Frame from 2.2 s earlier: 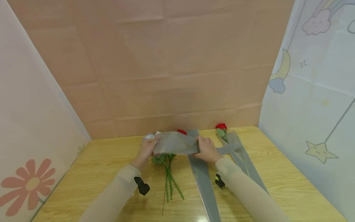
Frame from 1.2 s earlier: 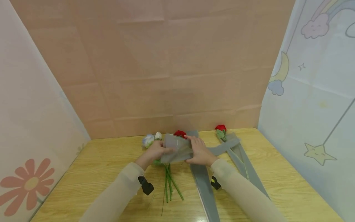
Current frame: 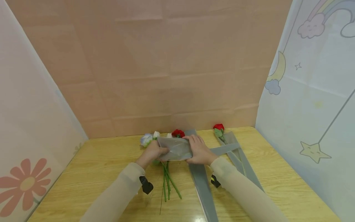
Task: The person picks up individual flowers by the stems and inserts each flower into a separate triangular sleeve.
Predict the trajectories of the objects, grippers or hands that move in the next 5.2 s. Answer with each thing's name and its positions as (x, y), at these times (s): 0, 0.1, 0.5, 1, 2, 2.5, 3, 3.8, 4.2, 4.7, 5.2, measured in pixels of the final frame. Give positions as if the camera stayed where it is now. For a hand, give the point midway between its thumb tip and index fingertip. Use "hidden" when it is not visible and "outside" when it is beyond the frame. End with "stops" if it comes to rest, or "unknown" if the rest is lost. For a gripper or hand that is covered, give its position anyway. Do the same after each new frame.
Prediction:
left hand: (170, 149) (170, 149) (171, 150) (169, 148) (169, 149) (168, 150) (171, 147) (162, 146) (164, 150) stops
right hand: (187, 150) (187, 150) (188, 149) (188, 148) (189, 148) (190, 148) (186, 148) (205, 146) (203, 149) (191, 149) (190, 150)

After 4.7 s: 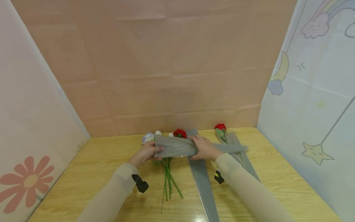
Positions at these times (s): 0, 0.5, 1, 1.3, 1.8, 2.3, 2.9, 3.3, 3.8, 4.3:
pale blue-white rose: (163, 161) (163, 161) (163, 161) (163, 161) (163, 161) (163, 161) (160, 157) (156, 154) (118, 116) (128, 119)
left hand: (165, 148) (165, 148) (166, 147) (165, 147) (161, 143) (162, 164) (169, 169) (163, 163) (133, 126) (144, 128)

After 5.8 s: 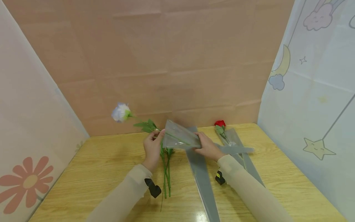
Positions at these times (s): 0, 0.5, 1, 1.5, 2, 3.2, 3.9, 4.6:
pale blue-white rose: (151, 126) (151, 126) (149, 126) (149, 127) (150, 128) (150, 128) (159, 134) (164, 131)
left hand: (166, 132) (165, 132) (163, 131) (164, 130) (164, 131) (162, 132) (174, 138) (169, 132)

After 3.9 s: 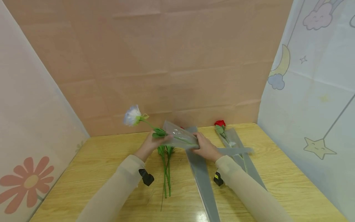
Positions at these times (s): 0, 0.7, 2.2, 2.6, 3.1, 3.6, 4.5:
translucent gray triangular sleeve: (190, 140) (193, 138) (193, 136) (191, 135) (195, 137) (186, 128) (177, 130)
pale blue-white rose: (159, 132) (165, 128) (166, 129) (167, 129) (169, 129) (168, 114) (179, 107)
left hand: (174, 137) (169, 131) (172, 136) (172, 134) (175, 135) (167, 119) (174, 105)
right hand: (193, 143) (197, 140) (197, 139) (194, 133) (180, 121) (188, 109) (193, 109)

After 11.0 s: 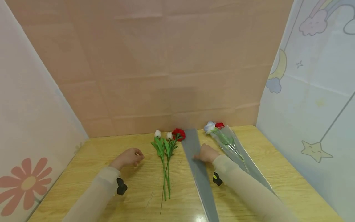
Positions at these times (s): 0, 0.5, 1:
translucent gray triangular sleeve: (198, 170) (199, 169) (208, 167)
right hand: (202, 157) (205, 161) (209, 154)

